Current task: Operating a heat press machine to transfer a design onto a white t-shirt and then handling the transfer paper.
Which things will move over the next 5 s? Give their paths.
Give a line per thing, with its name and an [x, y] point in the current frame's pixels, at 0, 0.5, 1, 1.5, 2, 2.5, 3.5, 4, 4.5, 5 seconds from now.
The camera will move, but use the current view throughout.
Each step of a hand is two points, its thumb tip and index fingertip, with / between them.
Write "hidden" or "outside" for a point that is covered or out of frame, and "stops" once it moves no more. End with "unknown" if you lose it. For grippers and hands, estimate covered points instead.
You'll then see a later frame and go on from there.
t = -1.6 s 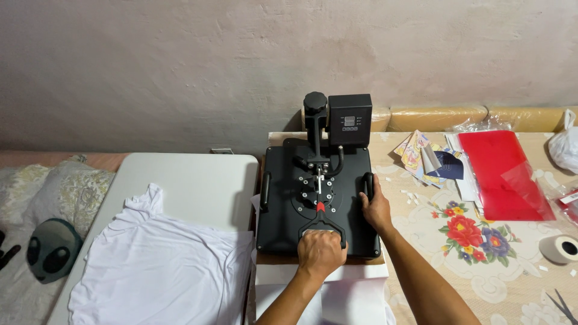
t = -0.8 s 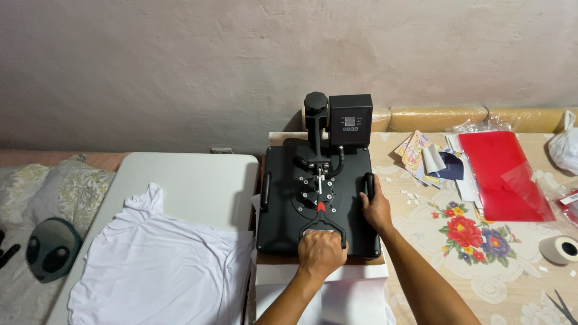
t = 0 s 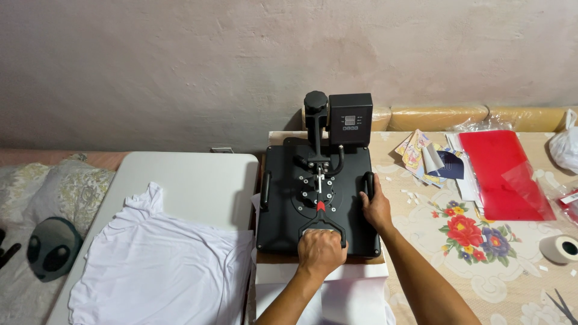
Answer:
right hand: [361, 192]/[376, 173] [361, 192]/[376, 172] [361, 192]/[376, 172] [361, 192]/[376, 172] [362, 192]/[377, 172] [361, 192]/[376, 172] [361, 193]/[377, 173] [403, 207]/[407, 201] [382, 182]/[381, 171] [410, 203]/[406, 193]

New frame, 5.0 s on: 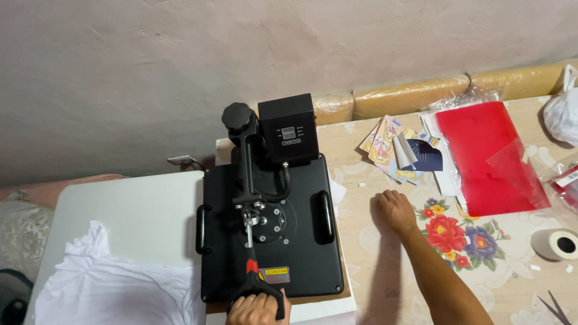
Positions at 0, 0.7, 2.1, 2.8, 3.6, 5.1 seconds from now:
small white paper scraps: [381, 194] [386, 202] [556, 239] hidden hidden hidden
small white paper scrap: [362, 184] [362, 184] [362, 184] [362, 184] [362, 184] [398, 184]
right hand: [384, 205]/[378, 195] [390, 209]/[384, 207] [565, 239]/[564, 237] [475, 221]/[472, 217] [387, 205]/[381, 198] [399, 183]/[398, 182]

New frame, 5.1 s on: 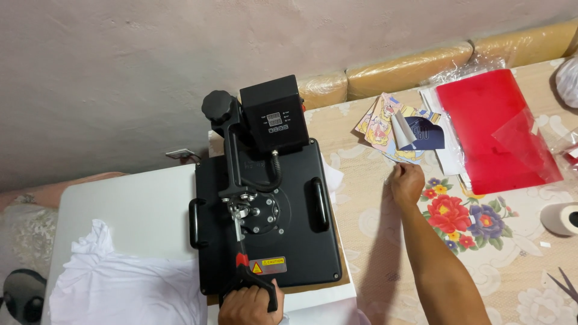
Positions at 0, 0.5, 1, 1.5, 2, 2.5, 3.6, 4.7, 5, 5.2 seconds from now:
small white paper scrap: [397, 166] [394, 159] [382, 183] [384, 184] [542, 206] [573, 216] [577, 217] hidden hidden hidden
small white paper scrap: [472, 219] [472, 219] [472, 219] [472, 219] [472, 219] [472, 219] [472, 219] [467, 219] [449, 232] [448, 233]
right hand: [399, 165]/[398, 163] [396, 160]/[394, 159] [386, 183]/[384, 181] [390, 188]/[385, 186] [545, 206]/[543, 200] [573, 228]/[573, 217] [576, 227]/[576, 215] [467, 222]/[461, 219] [450, 244]/[445, 229] [451, 242]/[445, 234]

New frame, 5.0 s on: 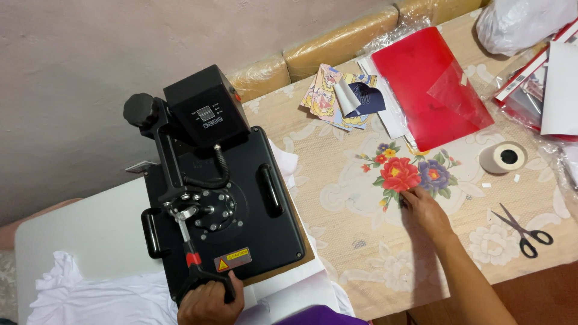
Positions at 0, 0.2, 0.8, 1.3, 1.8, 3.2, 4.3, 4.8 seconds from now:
small white paper scrap: [404, 193] [403, 194] [404, 194] [487, 155] hidden hidden hidden hidden
left hand: [228, 274]/[223, 303] [227, 274]/[223, 303] [229, 273]/[225, 299] [229, 275]/[224, 302] [231, 275]/[225, 301] [246, 272]/[237, 288] [246, 272]/[236, 285] [249, 272]/[239, 282]
right hand: [407, 204]/[401, 191] [408, 202]/[402, 196] [406, 197]/[401, 196] [490, 154]/[490, 152] [539, 153]/[539, 148] [261, 186]/[272, 161] stops

